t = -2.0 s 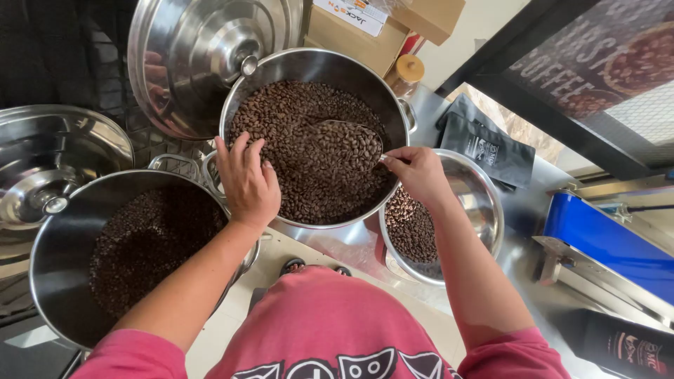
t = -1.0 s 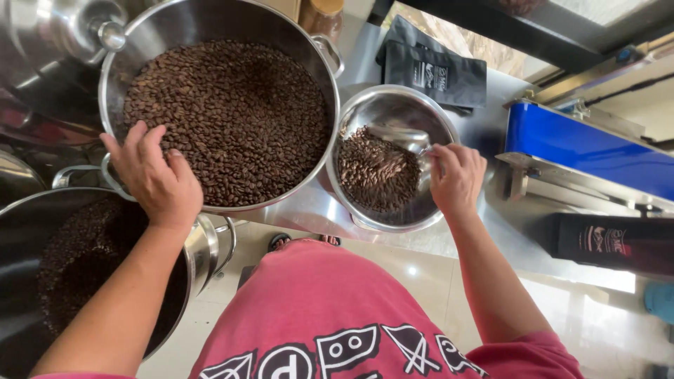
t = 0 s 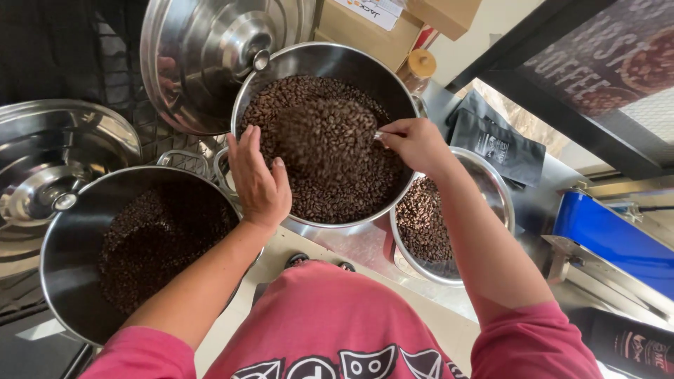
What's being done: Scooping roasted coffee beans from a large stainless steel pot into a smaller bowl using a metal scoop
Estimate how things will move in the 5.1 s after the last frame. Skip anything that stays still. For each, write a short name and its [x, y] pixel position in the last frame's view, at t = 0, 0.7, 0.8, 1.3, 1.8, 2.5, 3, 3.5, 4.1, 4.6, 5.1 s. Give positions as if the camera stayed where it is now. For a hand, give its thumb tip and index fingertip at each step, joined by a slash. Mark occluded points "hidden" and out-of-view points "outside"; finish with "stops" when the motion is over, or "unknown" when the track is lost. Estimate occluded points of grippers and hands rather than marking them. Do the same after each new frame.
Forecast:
metal scoop: [339, 128] [359, 138] [366, 137] [469, 190] [461, 143] [331, 136] [360, 139] [361, 148] [445, 177] [471, 224] [474, 219]
left hand: [277, 159]/[257, 128] [272, 162]/[271, 135] [272, 164]/[273, 136] [269, 166]/[274, 136] [269, 165]/[277, 139] [276, 156]/[267, 134] [274, 157]/[272, 141] stops
right hand: [380, 137]/[378, 131] [398, 157]/[392, 157] [402, 156]/[397, 158] [499, 218]/[494, 215] [495, 171]/[497, 162] [369, 146]/[367, 140] [393, 156]/[390, 157] [397, 164]/[393, 165] [478, 206]/[475, 199] [498, 246]/[495, 246] [505, 244]/[501, 240]

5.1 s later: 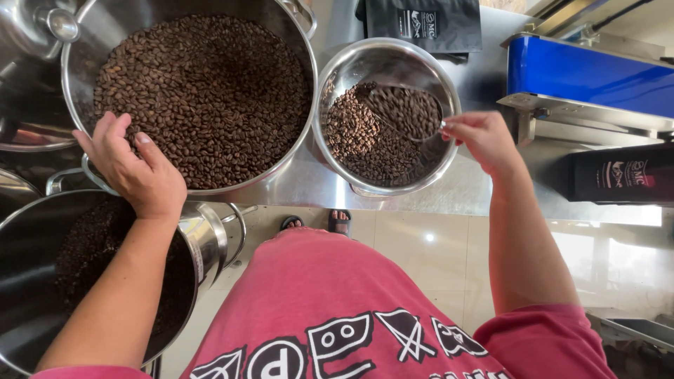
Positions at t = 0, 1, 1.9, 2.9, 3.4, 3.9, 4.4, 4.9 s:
metal scoop: [406, 113] hidden [398, 85] [135, 238] [107, 281] [98, 277] [91, 271] [261, 152]
left hand: [132, 135]/[128, 118] [131, 140]/[128, 123] [141, 189]/[115, 181] unknown
right hand: [445, 126]/[441, 123] [376, 15]/[398, 36] [434, 102]/[434, 93] [149, 228]/[153, 222] [145, 256]/[147, 255] [144, 262]/[148, 262] [144, 253]/[143, 243] [318, 168]/[308, 161]

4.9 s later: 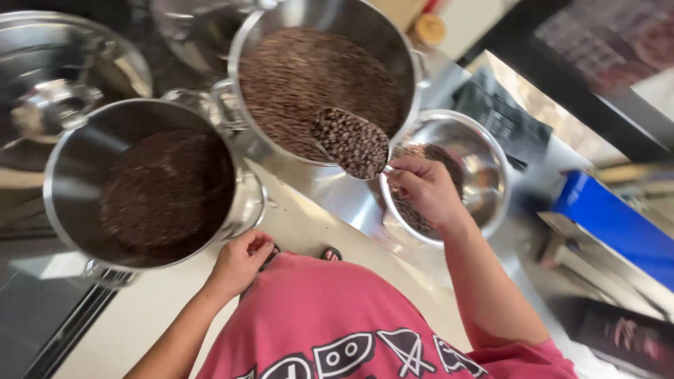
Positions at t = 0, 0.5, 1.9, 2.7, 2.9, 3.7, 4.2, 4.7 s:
metal scoop: [353, 143] [466, 170] [188, 184] [153, 176] [158, 175] [184, 162] [430, 148] [472, 137]
left hand: [272, 248]/[273, 240] [299, 222]/[304, 216] [93, 214]/[67, 196] [94, 214]/[76, 196] [97, 214]/[76, 196] [110, 216]/[90, 199] unknown
right hand: [389, 176]/[383, 168] [493, 194]/[496, 186] [201, 177]/[204, 176] [184, 176]/[185, 170] [194, 178]/[196, 171] [232, 170]/[235, 163] [460, 177]/[458, 174] [502, 171]/[505, 155]

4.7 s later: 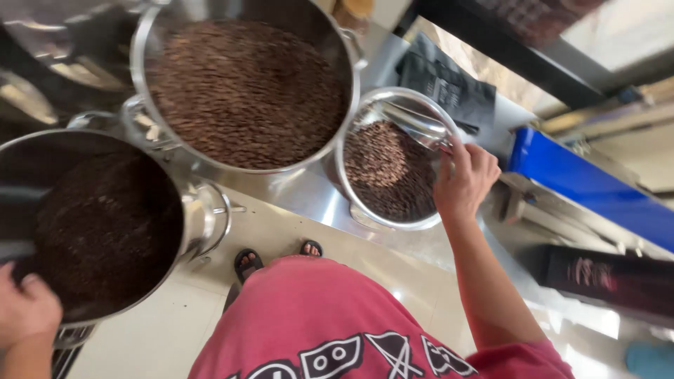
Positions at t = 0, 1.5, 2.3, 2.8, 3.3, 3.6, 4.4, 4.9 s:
metal scoop: [415, 124] [100, 224] [89, 212] [361, 145] [423, 128] [221, 179] [121, 238] [91, 228]
left hand: [30, 279]/[11, 262] [19, 284]/outside [32, 279]/[14, 267] [20, 281]/[12, 268] unknown
right hand: [449, 153]/[449, 139] [134, 214]/[137, 207] [145, 203]/[145, 198] [401, 169]/[395, 163] [452, 157]/[456, 146] [260, 178]/[249, 166] [136, 222]/[137, 221] [133, 218]/[134, 211]

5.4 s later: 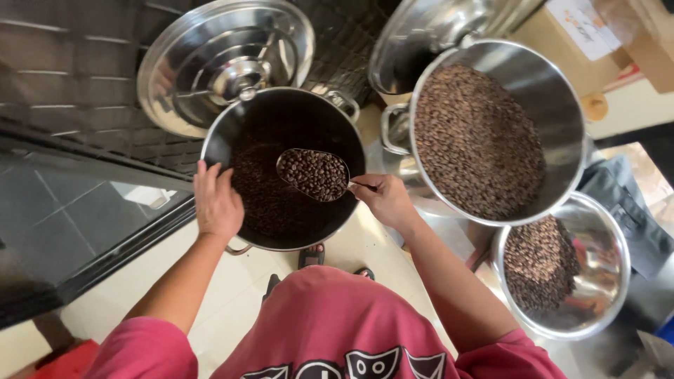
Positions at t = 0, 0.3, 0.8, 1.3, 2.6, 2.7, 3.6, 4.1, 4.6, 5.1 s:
metal scoop: [315, 175] [383, 181] [606, 255] [620, 274] [279, 189] [282, 191] [304, 174] [382, 186] [594, 271] [605, 279]
left hand: [231, 190]/[230, 170] [227, 192]/[229, 172] [234, 192]/[219, 185] [235, 195]/[219, 190] [238, 182]/[230, 161] [239, 182]/[230, 162] [236, 186]/[232, 161] [231, 185]/[230, 164] [227, 182]/[227, 163] [228, 179]/[219, 158]
right hand: [352, 188]/[351, 182] [426, 205]/[416, 203] [628, 296]/[618, 290] [643, 310]/[647, 307] [301, 193]/[300, 196] [300, 189]/[300, 189] [335, 190]/[336, 185] [425, 221]/[411, 215] [610, 317]/[601, 316] [616, 320]/[625, 315]

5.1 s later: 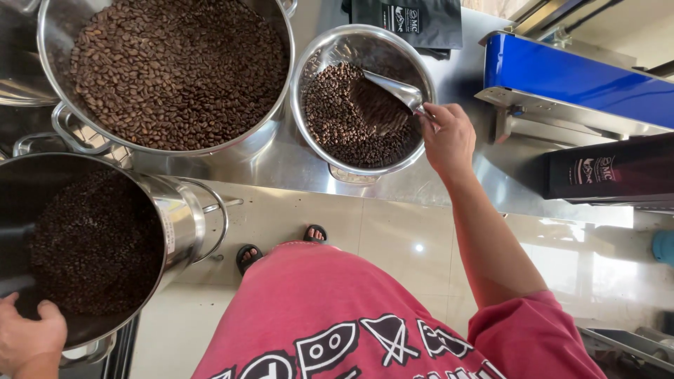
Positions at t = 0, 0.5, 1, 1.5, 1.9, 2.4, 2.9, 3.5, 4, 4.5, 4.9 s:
metal scoop: [392, 93] [191, 157] [117, 217] [116, 265] [63, 251] [70, 246] [66, 240] [232, 134] [387, 112] [399, 111] [337, 128]
left hand: [43, 302]/[12, 295] [47, 303]/[20, 292] [32, 311]/[5, 300] [30, 305]/outside [32, 304]/outside [35, 305]/outside [42, 303]/outside [32, 303]/[5, 297] [41, 298]/[15, 296] [37, 301]/[12, 297] [43, 299]/[15, 295]
right hand: [423, 117]/[425, 107] [256, 172]/[243, 154] [128, 212]/[136, 204] [131, 243]/[138, 237] [91, 238]/[96, 229] [104, 233]/[111, 226] [106, 229]/[110, 223] [281, 157]/[278, 166] [411, 133]/[410, 139] [422, 133]/[421, 139] [377, 149]/[373, 148]

